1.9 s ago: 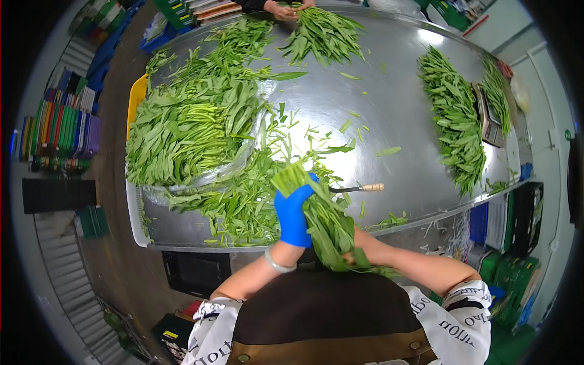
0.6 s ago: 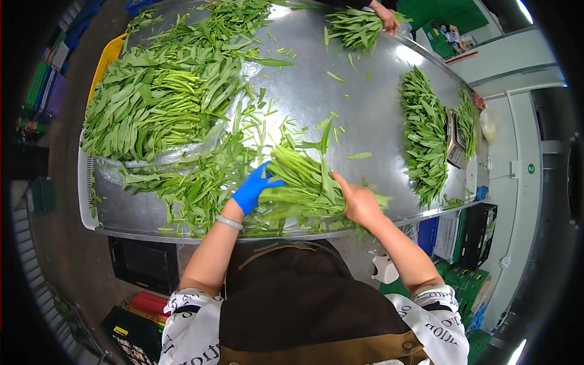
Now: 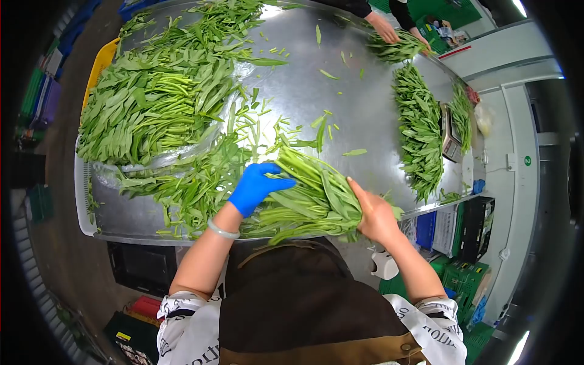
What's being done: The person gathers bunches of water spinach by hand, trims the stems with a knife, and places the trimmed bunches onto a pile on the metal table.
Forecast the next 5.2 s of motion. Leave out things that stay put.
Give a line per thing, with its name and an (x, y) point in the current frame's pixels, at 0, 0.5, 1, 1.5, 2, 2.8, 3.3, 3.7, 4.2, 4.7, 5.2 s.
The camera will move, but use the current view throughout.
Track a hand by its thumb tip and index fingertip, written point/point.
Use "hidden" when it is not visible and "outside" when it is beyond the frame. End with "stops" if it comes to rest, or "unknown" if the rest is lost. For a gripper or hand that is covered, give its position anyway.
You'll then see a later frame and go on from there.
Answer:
bunch of water spinach: (324, 196) (324, 198) (327, 196) (325, 198) (325, 199) (326, 200) (328, 195) (328, 199) (341, 202) (342, 206) (343, 210)
left hand: (289, 188)/(289, 176) (217, 150)/(215, 138) (241, 155)/(241, 139) (278, 182)/(280, 182) (279, 173)/(283, 160) (258, 152)/(259, 145) (228, 135)/(239, 143) (260, 154)/(265, 158) (239, 138)/(241, 130) (291, 179)/(296, 172) (300, 184)/(302, 188)
right hand: (362, 214)/(351, 180) (367, 219)/(357, 182) (370, 219)/(359, 183) (367, 209)/(348, 189) (365, 209)/(347, 187) (364, 214)/(351, 187) (367, 216)/(361, 181) (355, 221)/(363, 185) (351, 242)/(354, 204) (348, 243)/(348, 212) (351, 252)/(347, 221)

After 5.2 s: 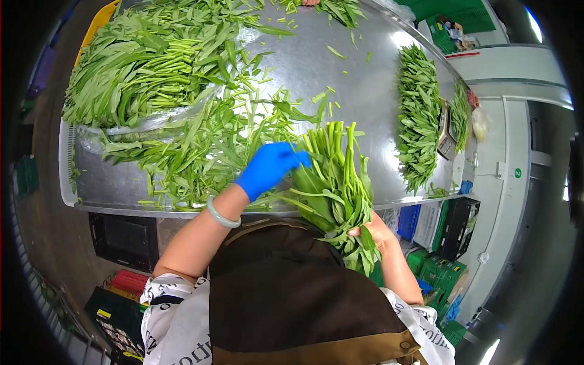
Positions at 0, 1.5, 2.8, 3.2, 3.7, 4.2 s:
bunch of water spinach: (341, 190) (346, 190) (349, 190) (356, 185) (309, 153) (281, 140)
left hand: (302, 158)/(302, 163) (285, 167)/(295, 144) (298, 144)/(304, 145) (203, 88)/(223, 84) (293, 137)/(303, 126) (292, 117)/(299, 105)
right hand: (347, 235)/(344, 202) (358, 239)/(346, 209) (353, 229)/(341, 200) (362, 232)/(349, 203) (308, 205)/(319, 166) (316, 158)/(336, 133)

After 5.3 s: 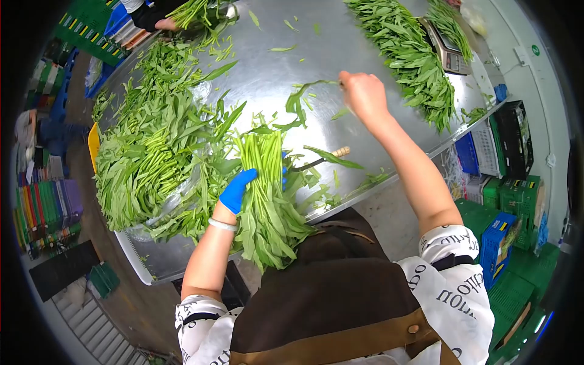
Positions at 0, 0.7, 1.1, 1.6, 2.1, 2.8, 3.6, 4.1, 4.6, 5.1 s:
bunch of water spinach: (266, 196) (282, 182) (314, 123) (291, 150) (293, 149) (350, 94) (293, 162) (341, 117) (297, 147) (302, 131)
left hand: (254, 171)/(274, 162) (262, 146)/(259, 130) (301, 213)/(306, 206) (285, 185)/(297, 184) (287, 188)/(296, 182) (260, 167)/(261, 162) (287, 201)/(292, 192) (285, 208)/(284, 183) (301, 201)/(300, 186) (296, 199)/(292, 182)
right hand: (345, 84)/(348, 83) (346, 161)/(333, 152) (316, 170)/(311, 169) (317, 182)/(311, 185) (315, 186)/(310, 180) (344, 139)/(342, 136) (300, 203)/(297, 188) (335, 167)/(334, 157) (297, 190)/(301, 181) (307, 182)/(310, 174)

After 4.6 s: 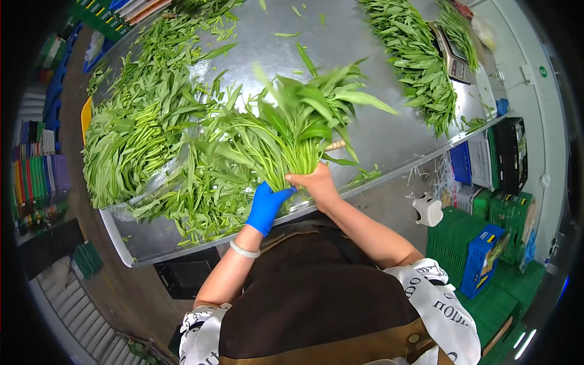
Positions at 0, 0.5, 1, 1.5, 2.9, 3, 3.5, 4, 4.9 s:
bunch of water spinach: (292, 132) (300, 116) (345, 99) (320, 101) (349, 135) (364, 131) (444, 129) (429, 115) (440, 112)
left hand: (291, 190)/(291, 174) (285, 187)/(283, 168) (253, 183)/(251, 167) (269, 179)/(264, 157) (389, 165)/(405, 141) (402, 158)/(411, 135) (469, 134)/(474, 103) (385, 132)/(384, 114) (290, 149)/(279, 127)
right hand: (287, 177)/(292, 169) (298, 170)/(303, 161) (347, 147)/(348, 135) (315, 152)/(315, 145) (404, 183)/(393, 176) (419, 170)/(410, 155) (470, 117)/(470, 106) (458, 119)/(458, 106) (448, 101)/(451, 88)

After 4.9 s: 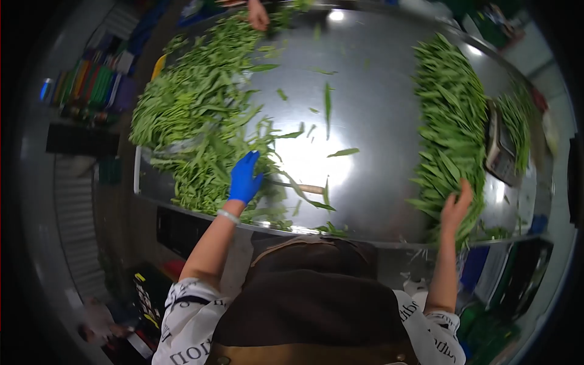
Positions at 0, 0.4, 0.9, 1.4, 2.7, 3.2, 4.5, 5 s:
bunch of water spinach: hidden hidden (178, 111) (178, 111) (173, 114) (164, 106) (133, 168) (203, 197)
curved knife with wooden handle: (298, 187) (294, 186) (306, 188) (306, 188) (306, 188) (306, 188) (286, 185) (284, 183)
left hand: (261, 173)/(258, 152) (246, 167)/(244, 158) (163, 131)/(160, 116) (166, 129)/(168, 110) (162, 115)/(167, 93) (149, 104)/(157, 82) (94, 139)/(107, 114) (199, 172)/(218, 160)
right hand: (454, 195)/(463, 180) (287, 201)/(281, 193) (212, 157)/(207, 149) (182, 111)/(178, 102) (172, 116)/(174, 97) (158, 113)/(165, 105) (292, 198)/(293, 187) (301, 188)/(300, 181)

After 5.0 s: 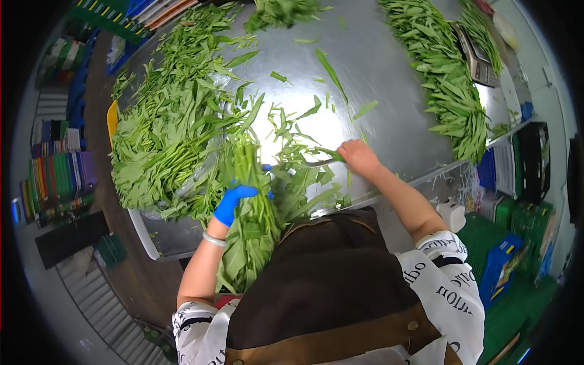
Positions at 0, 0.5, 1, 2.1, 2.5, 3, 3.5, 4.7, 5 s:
bunch of water spinach: (250, 219) (271, 218) (278, 212) (306, 230) (307, 219) (301, 169) (304, 170) (286, 178) (295, 174)
curved knife with wooden handle: (328, 162) (303, 171) (300, 168) (342, 176) (342, 176) hidden hidden hidden hidden
left hand: (252, 191)/(263, 168) (275, 187)/(284, 169) (288, 196)/(292, 176) (260, 199)/(258, 185) (260, 188)/(265, 178) (250, 173)/(263, 162) (285, 179)/(282, 163) (242, 177)/(242, 163) (220, 179)/(226, 169)
right hand: (347, 158)/(343, 152) (331, 175)/(311, 161) (313, 183)/(311, 172) (336, 264)/(316, 203) (335, 246)/(314, 200) (332, 196)/(324, 169) (342, 173)/(328, 139) (354, 165)/(317, 152) (367, 165)/(333, 150)

